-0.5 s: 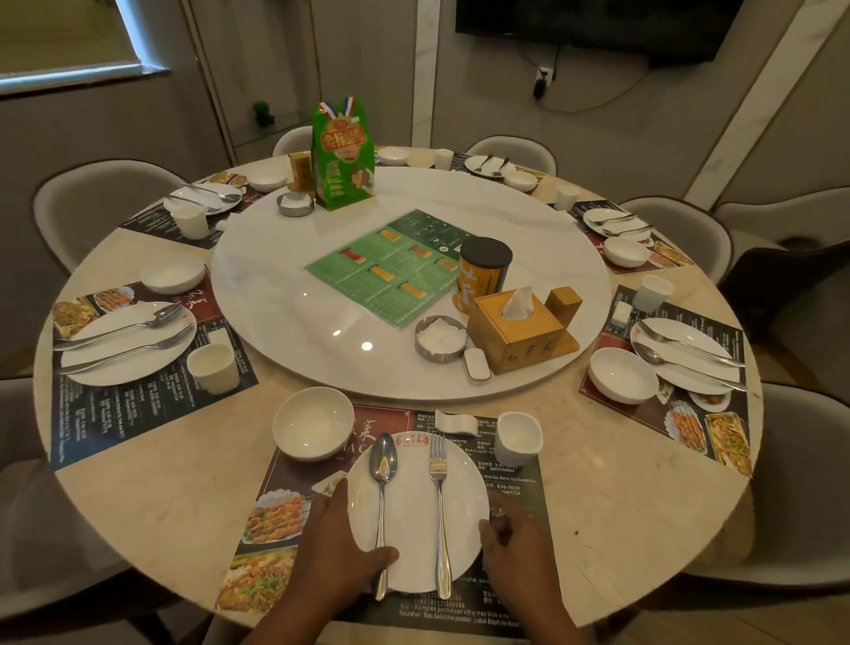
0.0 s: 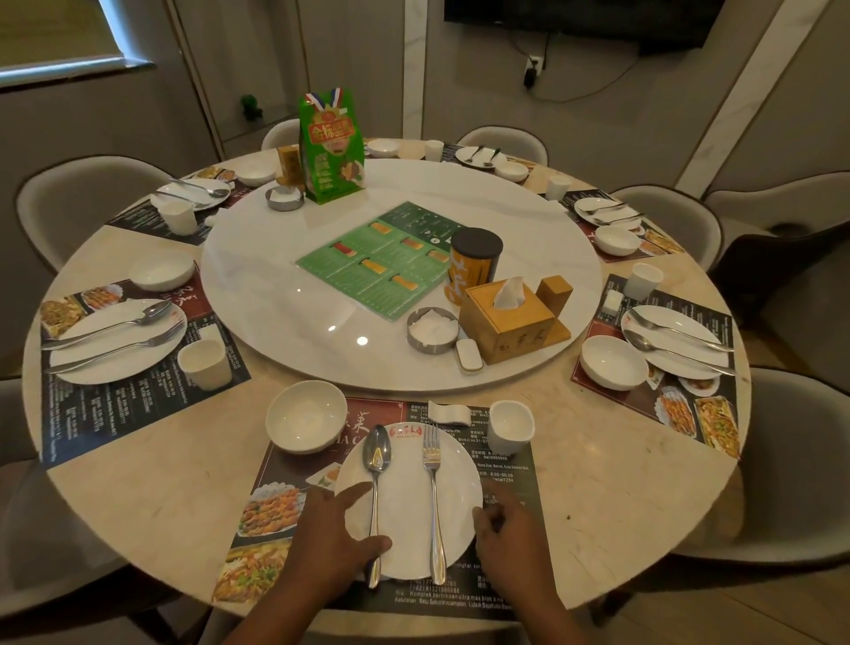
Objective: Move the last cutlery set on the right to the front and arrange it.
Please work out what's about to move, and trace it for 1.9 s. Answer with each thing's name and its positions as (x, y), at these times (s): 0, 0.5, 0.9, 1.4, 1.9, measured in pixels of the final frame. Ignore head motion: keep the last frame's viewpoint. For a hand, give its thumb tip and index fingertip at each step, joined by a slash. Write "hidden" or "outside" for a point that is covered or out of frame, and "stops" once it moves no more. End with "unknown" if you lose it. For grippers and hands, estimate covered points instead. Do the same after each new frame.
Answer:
left hand: (394, 533)/(365, 473) (393, 524)/(357, 467) (348, 528)/(345, 473) (347, 527)/(346, 479) (344, 531)/(337, 497)
right hand: (474, 509)/(473, 478) (475, 508)/(471, 479) (474, 511)/(471, 480) (474, 512)/(473, 481) (481, 523)/(481, 498)

